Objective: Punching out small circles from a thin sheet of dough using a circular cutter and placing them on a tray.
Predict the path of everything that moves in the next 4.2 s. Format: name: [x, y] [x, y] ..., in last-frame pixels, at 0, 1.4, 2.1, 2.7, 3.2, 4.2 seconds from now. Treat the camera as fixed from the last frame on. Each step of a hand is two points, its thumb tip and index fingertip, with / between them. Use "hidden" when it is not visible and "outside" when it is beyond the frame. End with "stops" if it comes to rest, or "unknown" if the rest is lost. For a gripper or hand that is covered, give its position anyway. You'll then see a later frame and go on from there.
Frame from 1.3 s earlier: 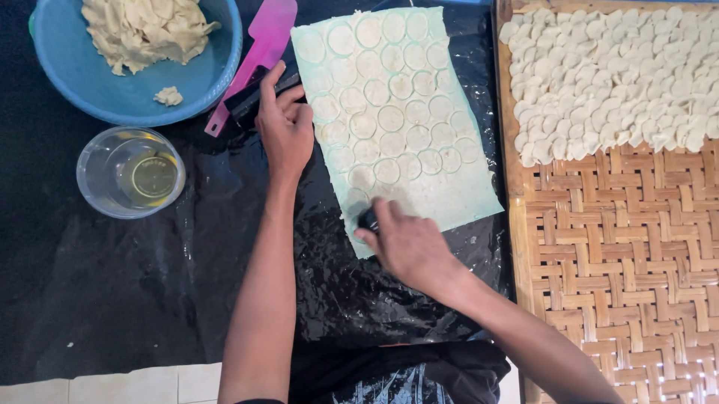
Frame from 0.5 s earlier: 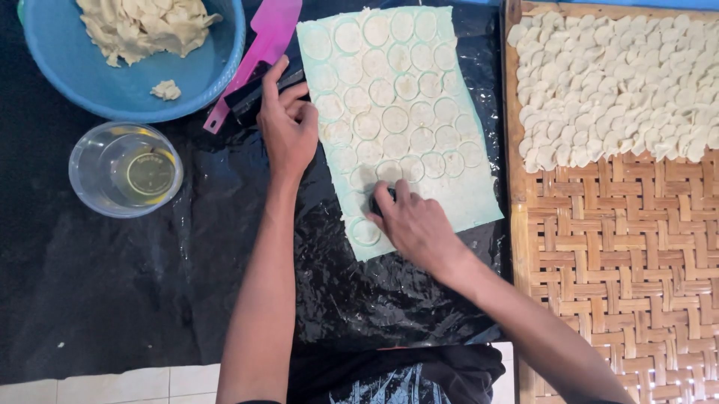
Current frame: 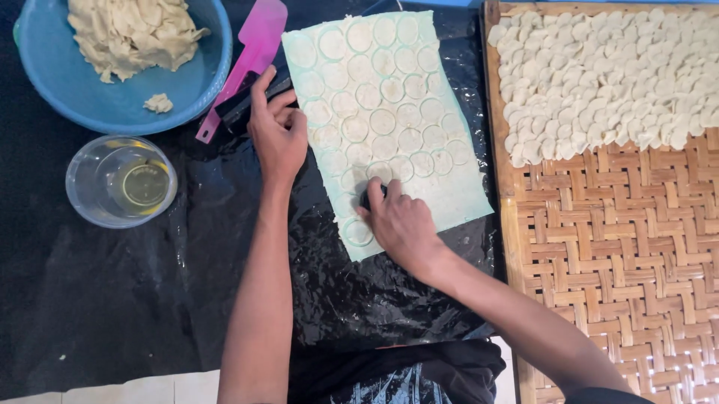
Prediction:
small black circular cutter: [371, 199] [396, 192] [430, 190] [425, 188] [479, 172] [439, 181]
left hand: [297, 110]/[272, 67] [298, 110]/[271, 68] [300, 111]/[274, 70] [300, 113]/[272, 70] [295, 111]/[260, 70] [288, 109]/[254, 73]
right hand: [358, 213]/[381, 187] [387, 201]/[404, 177] [422, 203]/[441, 178] [413, 199]/[436, 180] [465, 181]/[486, 165] [430, 190]/[454, 168]

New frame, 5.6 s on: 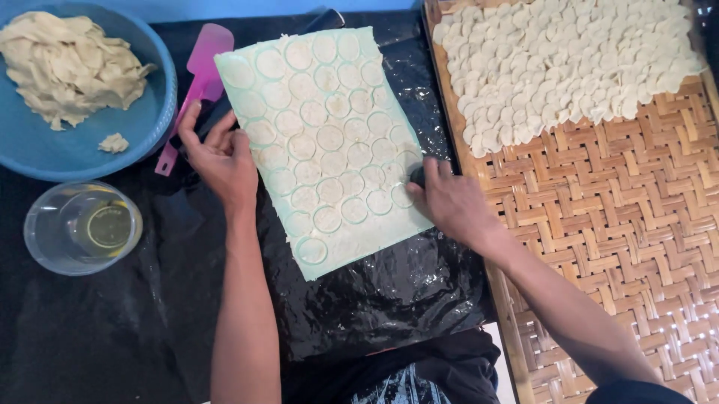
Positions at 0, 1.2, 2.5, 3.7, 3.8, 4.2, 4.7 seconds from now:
small black circular cutter: [419, 177] [355, 201] [384, 189] [376, 194] [406, 175] [394, 195] [392, 192]
green sheet covered with thin dough: [329, 144] [338, 108] [340, 112] stops
small dough circle: [337, 105] [341, 66] [343, 72] stops
left hand: [240, 132]/[199, 104] [236, 88]/[263, 62] [259, 101]/[262, 77] [255, 101]/[254, 75] stops
right hand: [413, 184]/[437, 173] [345, 216]/[360, 186] [373, 199]/[391, 172] [372, 202]/[385, 180] [393, 193]/[408, 171] [387, 208]/[399, 182] [384, 202]/[401, 181]

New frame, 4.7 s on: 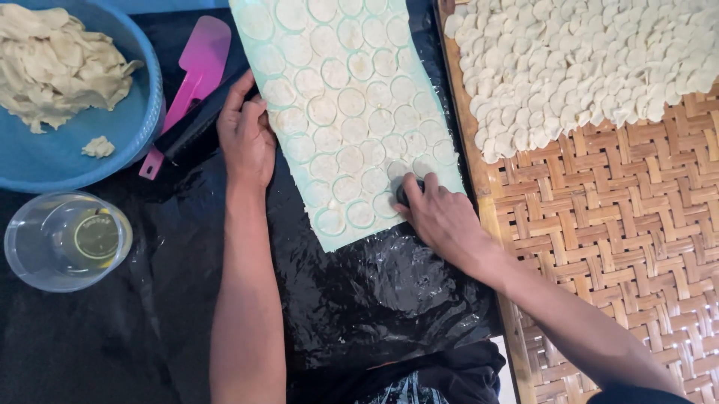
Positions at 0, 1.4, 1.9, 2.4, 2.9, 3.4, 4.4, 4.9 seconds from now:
small black circular cutter: [408, 194] [437, 182] [448, 172] [452, 184] hidden hidden [400, 76] [400, 76]
green sheet covered with thin dough: [352, 111] [351, 114] [338, 116] [336, 114] [330, 135] [331, 203] [308, 193] [340, 173]
pink spatula: [189, 92] [189, 92] [189, 92] [189, 92] [189, 92] [189, 92] outside [571, 61]
small dough circle: [361, 66] [361, 69] [347, 72] [339, 67] [326, 81] [300, 162] [289, 144] [332, 119]
left hand: [262, 96]/[261, 67] [262, 96]/[259, 70] [248, 99]/[244, 71] [201, 93]/[240, 72] [197, 137]/[233, 107] [260, 258]/[265, 219] [261, 250]/[263, 213] [257, 212]/[271, 161]
right hand: [400, 204]/[417, 183] [436, 190]/[456, 172] [443, 187]/[461, 156] [442, 194]/[464, 167] [406, 86]/[431, 53] [347, 77]/[363, 49] [192, 11]/outside [534, 71]/[543, 55]

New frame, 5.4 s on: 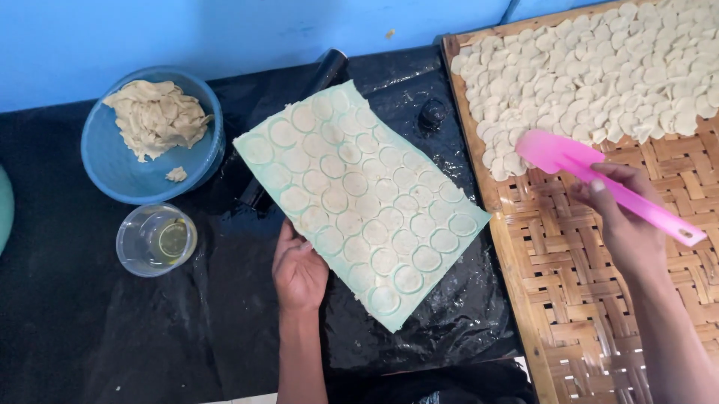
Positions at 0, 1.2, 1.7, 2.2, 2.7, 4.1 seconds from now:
green sheet covered with thin dough: [359, 198] [402, 184] [447, 169] [446, 180] [443, 202] [443, 202]
pink spatula: [601, 182] [607, 193] [583, 204] [551, 198] [581, 181] [423, 269]
small dough circle: [351, 153] [400, 140] [457, 128] [455, 139] [444, 160] [444, 160]
left hand: [307, 244]/[300, 200] [306, 170]/[328, 158] [335, 142]/[386, 126] [364, 154]/[381, 143] [336, 154]/[324, 130] [332, 244]/[437, 193]
right hand: [598, 184]/[600, 172] [608, 245]/[603, 232] [601, 243]/[598, 228] [565, 239]/[571, 222] [567, 232]/[586, 235] [458, 283]/[463, 305]

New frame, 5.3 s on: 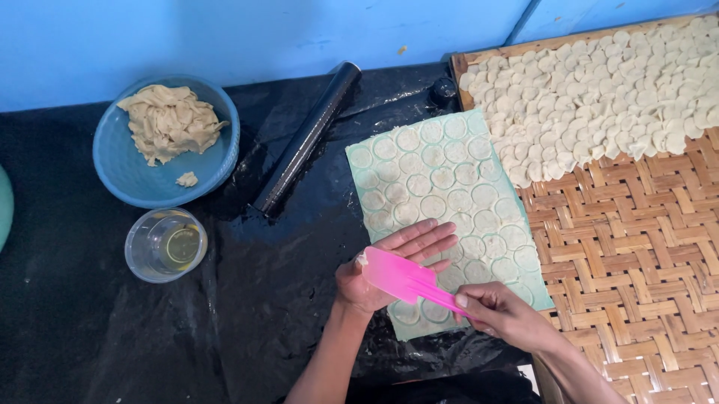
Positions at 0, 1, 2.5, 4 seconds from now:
pink spatula: [425, 288] [429, 278] [184, 147] [523, 218]
small dough circle: [443, 177] [443, 177] [443, 177] [458, 181]
left hand: [357, 262]/[432, 221] [363, 240]/[430, 217] [292, 255]/[287, 246] [367, 193]/[376, 177]
right hand: [458, 299]/[463, 326] [463, 294]/[465, 318] [225, 172]/[196, 140] [559, 270]/[556, 237]

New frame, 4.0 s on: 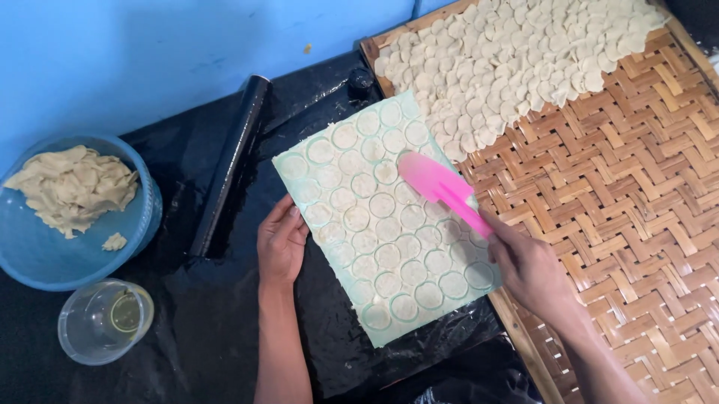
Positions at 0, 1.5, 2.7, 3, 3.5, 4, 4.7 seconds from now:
green sheet covered with thin dough: [385, 215] [380, 214] [352, 227] [352, 228] [351, 228] [366, 225] [364, 228]
pink spatula: [452, 199] [446, 184] [496, 200] [492, 204] [511, 191] [433, 215] [404, 200]
small dough circle: [386, 172] [389, 156] [446, 155] [441, 163] [453, 169] stops
left hand: [295, 210]/[300, 190] [292, 201]/[297, 183] [269, 202]/[272, 186] [267, 203]/[271, 188] [264, 206]/[274, 189] [275, 198]/[289, 178] [278, 198]/[289, 178]
right hand: [494, 242]/[485, 209] [491, 218]/[478, 203] [535, 235]/[521, 222] [530, 239]/[517, 228] [532, 238]/[531, 211] [468, 254]/[467, 231] [444, 238]/[432, 210]

